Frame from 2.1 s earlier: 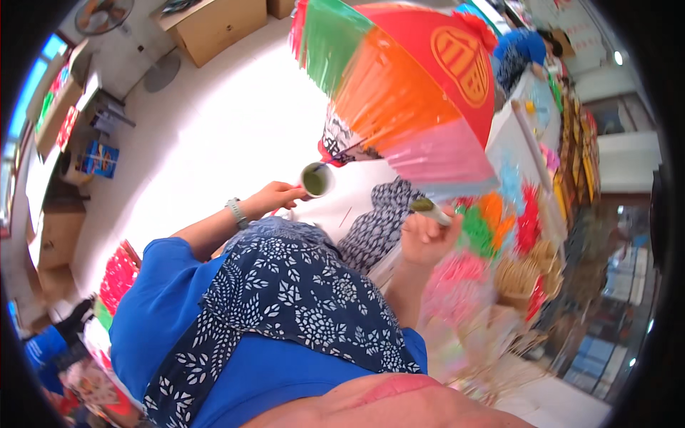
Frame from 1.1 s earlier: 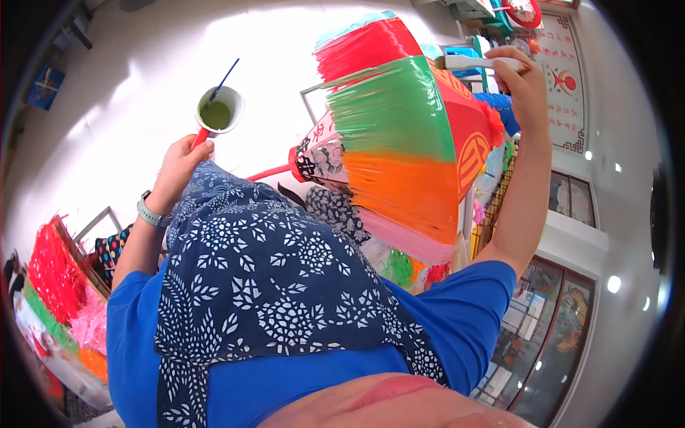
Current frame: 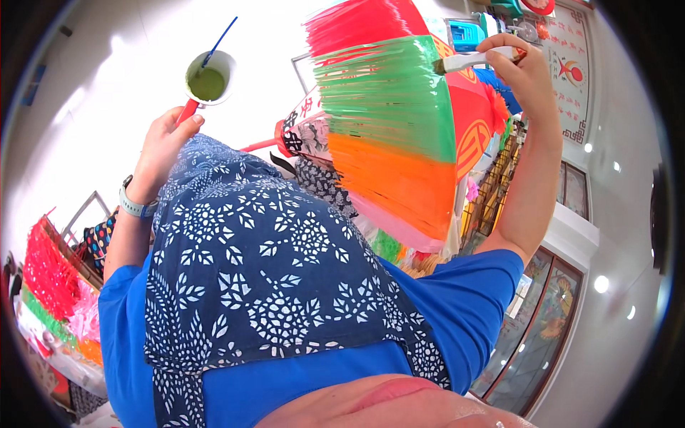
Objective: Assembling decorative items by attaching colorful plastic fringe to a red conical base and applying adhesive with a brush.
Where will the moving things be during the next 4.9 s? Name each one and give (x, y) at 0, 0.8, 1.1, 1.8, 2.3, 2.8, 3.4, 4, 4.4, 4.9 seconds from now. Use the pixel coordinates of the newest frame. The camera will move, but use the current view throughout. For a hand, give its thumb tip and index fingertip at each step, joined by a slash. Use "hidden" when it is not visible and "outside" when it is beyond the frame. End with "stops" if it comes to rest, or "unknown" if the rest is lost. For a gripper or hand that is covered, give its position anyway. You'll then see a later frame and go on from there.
red glue cup with handle: (210, 79) (233, 92) (244, 93) (266, 106) (282, 125) (298, 133) (303, 142) (310, 163) stops
white-handled flat brush: (475, 59) (494, 134) (489, 160) (482, 203) (479, 225) (478, 236) (466, 252) (456, 266) (456, 264) (447, 270)
left hand: (198, 118)/(199, 119) (217, 132)/(217, 126) (227, 132)/(227, 127) (246, 142)/(245, 136) (263, 158)/(260, 150) (276, 161)/(275, 156) (282, 167)/(279, 163) (289, 185)/(286, 180) (289, 182)/(287, 180) (287, 173)/(281, 177)
right hand: (494, 54)/(486, 51) (509, 135)/(502, 128) (504, 163)/(497, 154) (497, 208)/(493, 201) (487, 237)/(486, 231) (487, 236)/(489, 230) (473, 248)/(476, 247) (462, 264)/(467, 266) (461, 270)/(463, 269) (455, 274)/(452, 270)

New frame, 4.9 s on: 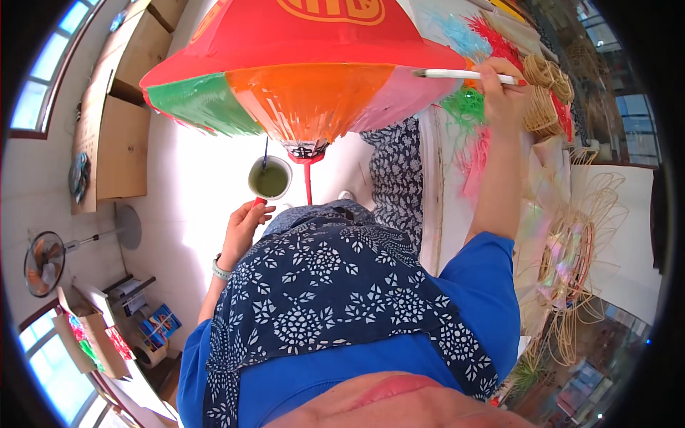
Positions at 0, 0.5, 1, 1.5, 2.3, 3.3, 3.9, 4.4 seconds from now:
red glue cup with handle: (270, 179) (307, 177) (378, 149) (391, 150) (351, 164) (360, 161) stops
white-handled flat brush: (467, 75) (458, 70) (408, 156) (414, 155) (457, 64) (479, 73) stops
left hand: (260, 204)/(269, 206) (301, 201)/(310, 205) (366, 178)/(368, 176) (375, 177)/(374, 175) (343, 187)/(349, 189) (351, 184)/(356, 186) (349, 184)/(354, 185) (351, 186)/(355, 198)
right hand: (479, 67)/(473, 68) (472, 65)/(468, 64) (404, 162)/(408, 152) (424, 146)/(420, 145) (471, 53)/(462, 54) (491, 66)/(484, 66) (495, 70)/(489, 69) (495, 72)/(489, 73)

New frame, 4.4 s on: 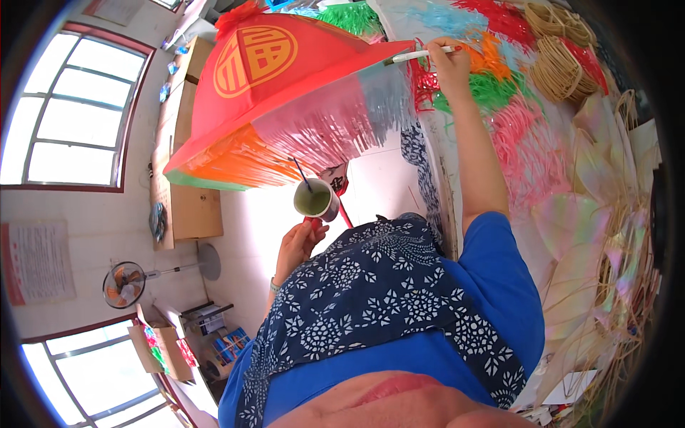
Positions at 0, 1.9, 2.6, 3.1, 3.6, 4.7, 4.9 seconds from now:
red glue cup with handle: (316, 200) (319, 194) (320, 190) (340, 189) (420, 254) (503, 258) (503, 258)
white-handled flat brush: (420, 55) (402, 71) (432, 52) (455, 131) (431, 265) (520, 260) (520, 260)
left hand: (305, 222)/(313, 232) (307, 218)/(319, 219) (307, 218)/(315, 228) (329, 208)/(339, 214) (400, 248)/(396, 256) (330, 237)/(330, 234) (303, 221)/(315, 218)
right hand: (431, 43)/(429, 47) (417, 67)/(412, 68) (448, 50)/(442, 50) (490, 126)/(476, 132) (450, 282)/(453, 278) (406, 261)/(413, 260) (337, 235)/(337, 235)

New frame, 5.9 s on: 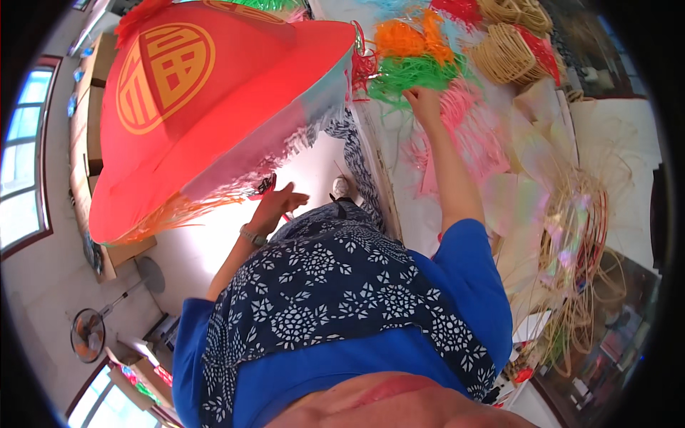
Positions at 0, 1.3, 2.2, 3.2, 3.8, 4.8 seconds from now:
green plastic fringe strip: (417, 77) (411, 94) (338, 339) (258, 320) (192, 313) (103, 258)
left hand: (291, 186)/(297, 206) (333, 175)/(340, 179) (332, 306)/(324, 245) (231, 305)/(210, 291) (179, 301)/(178, 293) (99, 243)/(103, 238)
right hand: (404, 92)/(407, 93) (416, 76)/(411, 75) (367, 286)/(337, 296) (270, 292)/(265, 288) (205, 275)/(202, 270) (130, 248)/(130, 242)

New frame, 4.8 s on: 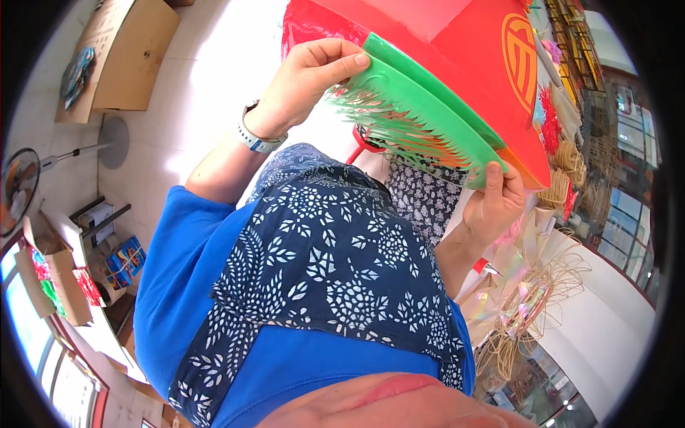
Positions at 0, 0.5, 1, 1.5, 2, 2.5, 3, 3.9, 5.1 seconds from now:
green plastic fringe strip: (423, 112) (424, 108) (424, 108) (422, 109) (406, 107) (409, 105) (420, 103) (419, 89) (399, 92)
left hand: (364, 62)/(370, 65) (369, 45)/(369, 49) (371, 43)/(365, 49) (370, 40)/(366, 47) (365, 38)/(362, 44) (367, 39)/(364, 46) (373, 41)/(367, 49) (358, 53)/(368, 43) (371, 84)/(400, 59)
right hand: (490, 166)/(492, 161) (497, 160)/(497, 158) (497, 156)/(495, 158) (494, 154)/(495, 159) (491, 147)/(490, 156) (490, 141)/(492, 155) (447, 141)/(455, 134) (421, 106)/(423, 99) (469, 155)/(478, 149)

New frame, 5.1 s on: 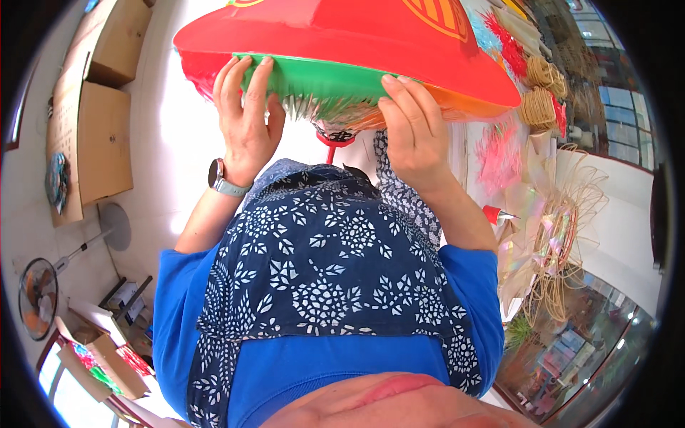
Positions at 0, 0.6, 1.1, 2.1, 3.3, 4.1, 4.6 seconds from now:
green plastic fringe strip: (321, 83) (292, 97) stops
orange plastic fringe strip: hidden (557, 109) (506, 79) (517, 71) (508, 233) (493, 251) (497, 247)
left hand: (268, 93)/(272, 60) (201, 136)/(208, 144) (275, 208)/(279, 225) (344, 215)/(344, 220) (494, 220)/(487, 210) (500, 236)/(500, 221) (490, 234)/(491, 229)
right hand: (391, 111)/(393, 100) (529, 147)/(527, 144) (507, 82)/(505, 82) (527, 61)/(527, 63) (530, 213)/(527, 207) (510, 231)/(507, 222) (466, 144)/(463, 139)

